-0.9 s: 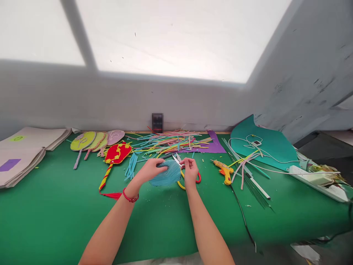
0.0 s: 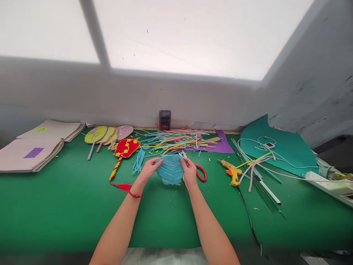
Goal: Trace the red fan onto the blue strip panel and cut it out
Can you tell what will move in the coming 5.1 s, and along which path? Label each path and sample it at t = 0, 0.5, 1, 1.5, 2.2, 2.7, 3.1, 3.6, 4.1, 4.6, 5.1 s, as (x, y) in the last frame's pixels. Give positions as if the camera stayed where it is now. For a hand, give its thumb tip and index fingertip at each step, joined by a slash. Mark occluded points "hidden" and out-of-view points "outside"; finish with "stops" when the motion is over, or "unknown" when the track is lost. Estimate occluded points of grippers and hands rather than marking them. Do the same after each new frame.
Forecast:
blue strip panel: (171, 169) (171, 171) (168, 170) (172, 169) (167, 164) (219, 170) (172, 163) (165, 166) (169, 166) (163, 164) (159, 163)
left hand: (165, 161)/(166, 162) (167, 162)/(167, 163) (166, 164)/(167, 164) (170, 169)/(170, 166) (164, 163)/(166, 160) (158, 157)/(161, 153) (157, 156)/(168, 158) (166, 164)/(164, 161) (166, 163)/(165, 161) (167, 163)/(167, 161) (161, 160)/(159, 159)
right hand: (181, 159)/(180, 160) (180, 159)/(181, 157) (183, 159)/(179, 160) (191, 157)/(183, 160) (179, 159)/(177, 156) (202, 161)/(200, 159) (182, 158)/(179, 157) (173, 164)/(170, 161) (180, 160)/(181, 163) (171, 163)/(171, 165) (186, 167)/(187, 163)

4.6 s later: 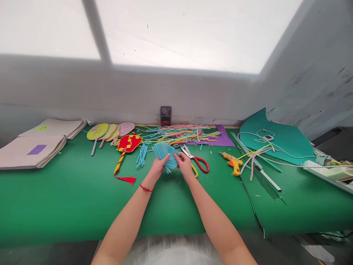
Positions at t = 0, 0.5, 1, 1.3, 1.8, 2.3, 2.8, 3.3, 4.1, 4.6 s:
blue strip panel: (167, 156) (162, 156) (162, 155) (161, 154) (167, 135) (166, 134) (171, 137) stops
red and yellow scissors: (193, 159) (192, 160) (190, 158) (192, 154) (190, 151) (190, 155) stops
left hand: (170, 154)/(170, 153) (164, 152)/(162, 152) (164, 152)/(162, 151) (163, 151)/(161, 151) (170, 134)/(169, 133) (169, 133)/(167, 132) (174, 136)/(173, 135) stops
right hand: (174, 154)/(174, 156) (189, 159)/(189, 156) (192, 164)/(194, 160) (190, 159)/(194, 153) (189, 153)/(187, 150) (187, 154)/(185, 153) (184, 156)/(183, 154) stops

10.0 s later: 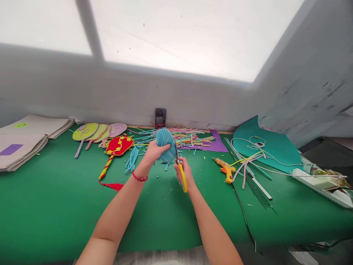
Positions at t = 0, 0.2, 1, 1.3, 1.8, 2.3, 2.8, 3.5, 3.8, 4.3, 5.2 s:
blue strip panel: (166, 145) (166, 145) (164, 144) (166, 146) (167, 147) (167, 146) (167, 146) (168, 147) (167, 144) (159, 164) (156, 155)
red and yellow scissors: hidden (179, 164) (182, 162) (186, 161) (182, 164) (181, 164) (181, 163) (185, 161) (187, 160) (191, 164) (193, 164)
left hand: (171, 146)/(169, 143) (171, 146)/(169, 143) (170, 144)/(167, 142) (173, 146)/(170, 144) (173, 147)/(170, 144) (173, 147)/(171, 145) (173, 147)/(170, 145) (174, 148)/(171, 146) (170, 141)/(169, 141) (153, 157)/(158, 158) (150, 155)/(151, 153)

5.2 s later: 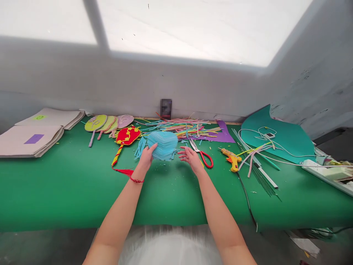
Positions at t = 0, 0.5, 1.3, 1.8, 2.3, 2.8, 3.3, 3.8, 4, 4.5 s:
blue strip panel: (163, 144) (152, 139) (151, 141) (165, 146) (168, 147) (167, 149) (164, 148) stops
yellow hot glue gun: (233, 158) (233, 158) (233, 158) (233, 158) (233, 158) (233, 158) (233, 158) (234, 158) (234, 158) (237, 141)
small blue strip offcuts: hidden (180, 143) (183, 141) (186, 139) stops
left hand: (157, 144)/(158, 142) (147, 141)/(149, 137) (146, 141)/(147, 138) (161, 146)/(161, 144) (167, 148)/(166, 146) (168, 150)/(167, 146) (165, 149)/(164, 145) (163, 148)/(163, 146) stops
right hand: (184, 148)/(179, 148) (187, 145)/(185, 143) (182, 143)/(181, 140) (184, 143)/(179, 145) (178, 149)/(178, 148) (178, 148)/(178, 148) (216, 146)/(214, 149) (232, 160)/(236, 164) (234, 161)/(238, 163) (232, 146)/(233, 150)

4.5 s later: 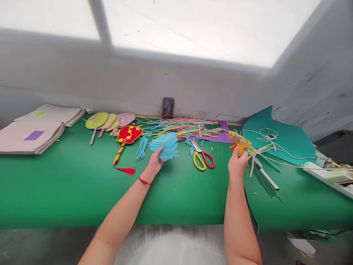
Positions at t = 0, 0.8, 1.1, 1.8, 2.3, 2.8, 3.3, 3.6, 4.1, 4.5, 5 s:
blue strip panel: (165, 146) (175, 156) (173, 154) (172, 152) (163, 146) (164, 148) stops
yellow hot glue gun: (240, 141) (198, 145) (199, 145) (191, 147) stops
left hand: (163, 146)/(164, 144) (176, 154)/(177, 151) (175, 153)/(175, 149) (172, 151)/(173, 149) (162, 147)/(163, 144) (162, 147)/(165, 146) stops
right hand: (235, 147)/(235, 150) (188, 150)/(190, 152) (189, 150)/(190, 151) (182, 153)/(187, 155) (186, 155)/(191, 149) (188, 156)/(192, 151) stops

